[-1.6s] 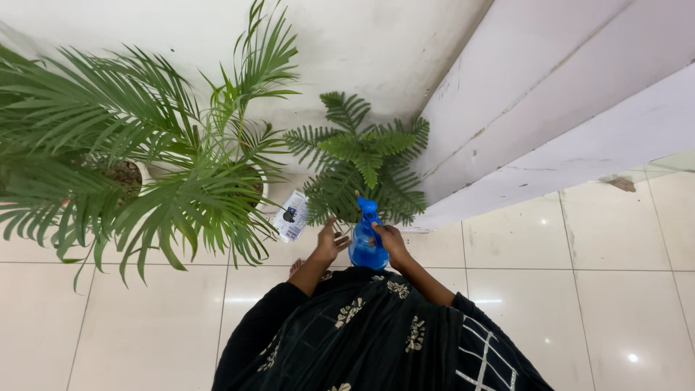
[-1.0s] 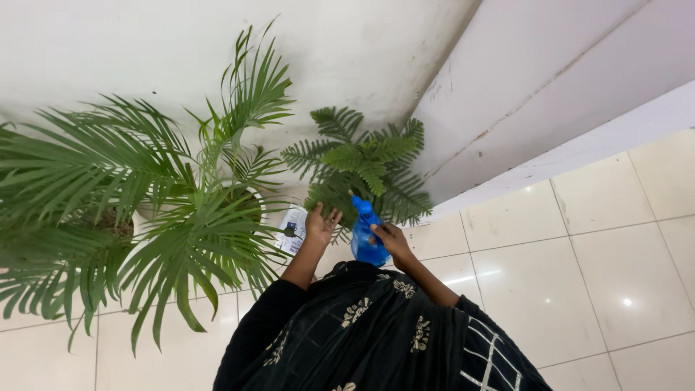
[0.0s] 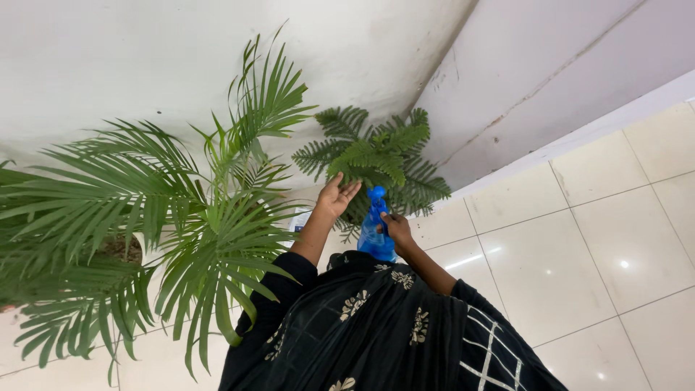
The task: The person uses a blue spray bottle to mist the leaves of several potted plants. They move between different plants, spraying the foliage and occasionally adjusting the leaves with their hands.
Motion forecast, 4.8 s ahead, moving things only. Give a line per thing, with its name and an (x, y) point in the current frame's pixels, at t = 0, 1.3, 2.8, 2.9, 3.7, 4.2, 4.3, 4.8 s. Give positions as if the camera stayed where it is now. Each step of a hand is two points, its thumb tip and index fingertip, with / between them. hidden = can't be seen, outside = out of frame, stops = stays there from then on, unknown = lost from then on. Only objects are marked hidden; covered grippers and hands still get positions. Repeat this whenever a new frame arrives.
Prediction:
blue spray bottle: (377, 229) (384, 217) (416, 216) (417, 213) (410, 206) (396, 206) stops
left hand: (342, 170)/(344, 171) (339, 196)/(345, 205) (380, 190)/(383, 173) (381, 192)/(382, 178) (380, 193)/(376, 186) (386, 184)/(382, 177) (389, 177)/(374, 170) (400, 135)/(391, 104)
right hand: (381, 210)/(378, 217) (396, 201)/(391, 207) (427, 203)/(426, 214) (426, 201)/(424, 211) (423, 191)/(416, 198) (404, 186)/(399, 192) (403, 186)/(397, 194) (392, 184)/(388, 194)

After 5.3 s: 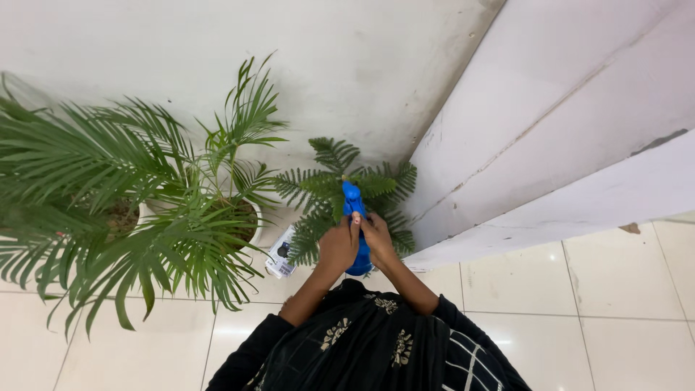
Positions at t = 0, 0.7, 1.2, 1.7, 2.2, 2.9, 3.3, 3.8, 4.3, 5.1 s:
blue spray bottle: (357, 234) (351, 227) (346, 224) (340, 229) (357, 217) (385, 228) (385, 237) (369, 234) (374, 246) (363, 263)
left hand: (359, 218)/(350, 219) (350, 217)/(355, 218) (340, 208)/(350, 214) (330, 210)/(339, 214) (366, 206)/(367, 213) (407, 218)/(402, 225) (404, 220)/(402, 228) (380, 223)/(378, 231) (383, 231)/(383, 240) (368, 248)/(367, 249)
right hand: (358, 215)/(355, 217) (355, 206)/(354, 216) (347, 203)/(347, 214) (338, 210)/(336, 215) (366, 200)/(362, 209) (405, 214)/(398, 217) (403, 218)/(396, 224) (379, 220)/(374, 226) (384, 226)/(383, 238) (364, 249)/(363, 253)

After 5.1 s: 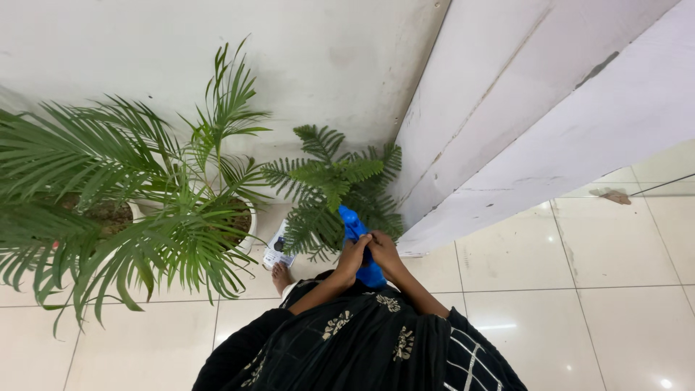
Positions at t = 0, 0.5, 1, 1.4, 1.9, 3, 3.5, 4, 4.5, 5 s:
blue spray bottle: (363, 250) (374, 249) (387, 255) (365, 248) (347, 253) (346, 273) (366, 260) (377, 256) (380, 265) (378, 266)
left hand: (367, 234)/(366, 235) (379, 234)/(382, 241) (392, 237)/(393, 248) (373, 234)/(377, 241) (351, 238)/(357, 246) (352, 259)/(356, 267) (369, 246)/(371, 252) (381, 242)/(384, 250) (382, 248)/(384, 255) (380, 250)/(383, 256)
right hand: (364, 236)/(362, 240) (379, 232)/(375, 241) (394, 238)/(389, 245) (371, 234)/(368, 242) (348, 241)/(346, 245) (352, 264)/(348, 269) (370, 244)/(368, 255) (383, 240)/(381, 247) (383, 250)/(379, 255) (378, 254)/(374, 255)

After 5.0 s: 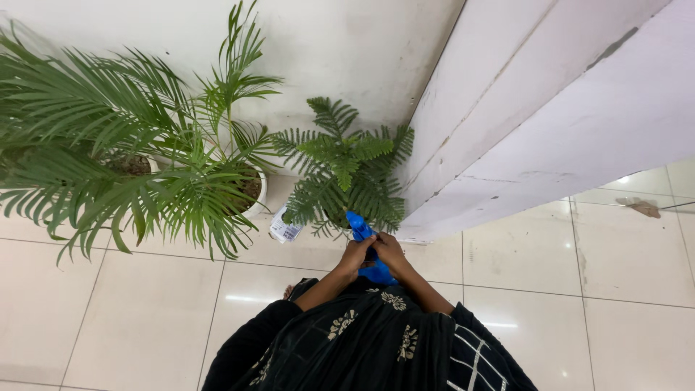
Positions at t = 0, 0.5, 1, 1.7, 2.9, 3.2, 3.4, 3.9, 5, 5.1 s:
blue spray bottle: (370, 252) (370, 243) (354, 215) (353, 196) (332, 192) (338, 197) (345, 192) (362, 204) (365, 236) (368, 235)
left hand: (373, 236)/(377, 242) (372, 227)/(370, 234) (349, 213)/(352, 213) (330, 184)/(335, 181) (327, 181)/(331, 186) (337, 186)/(342, 186) (350, 194)/(354, 184) (372, 210)/(376, 192) (368, 229)/(367, 226) (371, 230)/(370, 227)
right hand: (372, 240)/(368, 240) (375, 229)/(372, 230) (359, 206)/(359, 212) (373, 168)/(370, 178) (333, 173)/(332, 183) (346, 176)/(344, 183) (357, 174)/(354, 183) (386, 186)/(378, 193) (370, 217)/(368, 229) (374, 217)/(371, 227)

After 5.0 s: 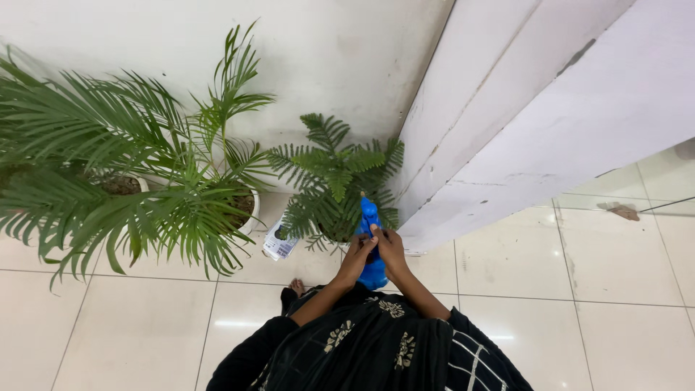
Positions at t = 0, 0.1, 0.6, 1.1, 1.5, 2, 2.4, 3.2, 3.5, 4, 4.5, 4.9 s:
blue spray bottle: (370, 247) (373, 246) (371, 256) (350, 253) (337, 258) (270, 260) (246, 272) (211, 270) (182, 259) (139, 249) (115, 229) (132, 227)
left hand: (373, 239)/(372, 236) (376, 240)/(375, 237) (373, 245)/(372, 247) (354, 250)/(351, 249) (336, 255)/(337, 251) (268, 250)/(275, 255) (235, 267)/(241, 264) (192, 281)/(200, 275) (176, 274)/(185, 270) (122, 263)/(126, 261) (104, 240)/(109, 233) (127, 218)/(137, 210)
right hand: (374, 227)/(372, 239) (378, 227)/(376, 238) (372, 235)/(371, 245) (351, 242)/(351, 247) (338, 243)/(339, 250) (271, 245)/(273, 249) (243, 252)/(247, 259) (206, 250)/(209, 256) (178, 240)/(185, 244) (132, 236)/(139, 237) (109, 219)/(118, 223) (136, 208)/(143, 214)

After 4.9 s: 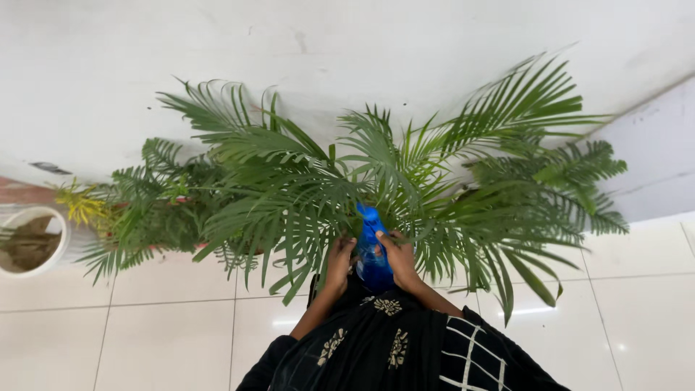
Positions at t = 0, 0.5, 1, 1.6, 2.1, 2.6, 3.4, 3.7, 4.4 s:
blue spray bottle: (374, 252) (416, 247) (412, 252) (427, 213) (450, 191) (432, 214) (429, 211) (426, 214) (445, 205)
left hand: (352, 240)/(346, 230) (379, 246)/(374, 236) (393, 243)/(389, 233) (403, 232)/(399, 221) (400, 207)/(392, 194) (412, 160)/(390, 139) (370, 196)/(377, 189) (366, 196)/(373, 188) (376, 201)/(383, 197)
right hand: (379, 233)/(379, 238) (432, 239)/(428, 242) (428, 238)/(422, 243) (443, 191)/(436, 198) (494, 188)/(480, 192) (450, 187)/(444, 199) (445, 186)/(439, 196) (444, 188)/(438, 197) (478, 183)/(466, 193)

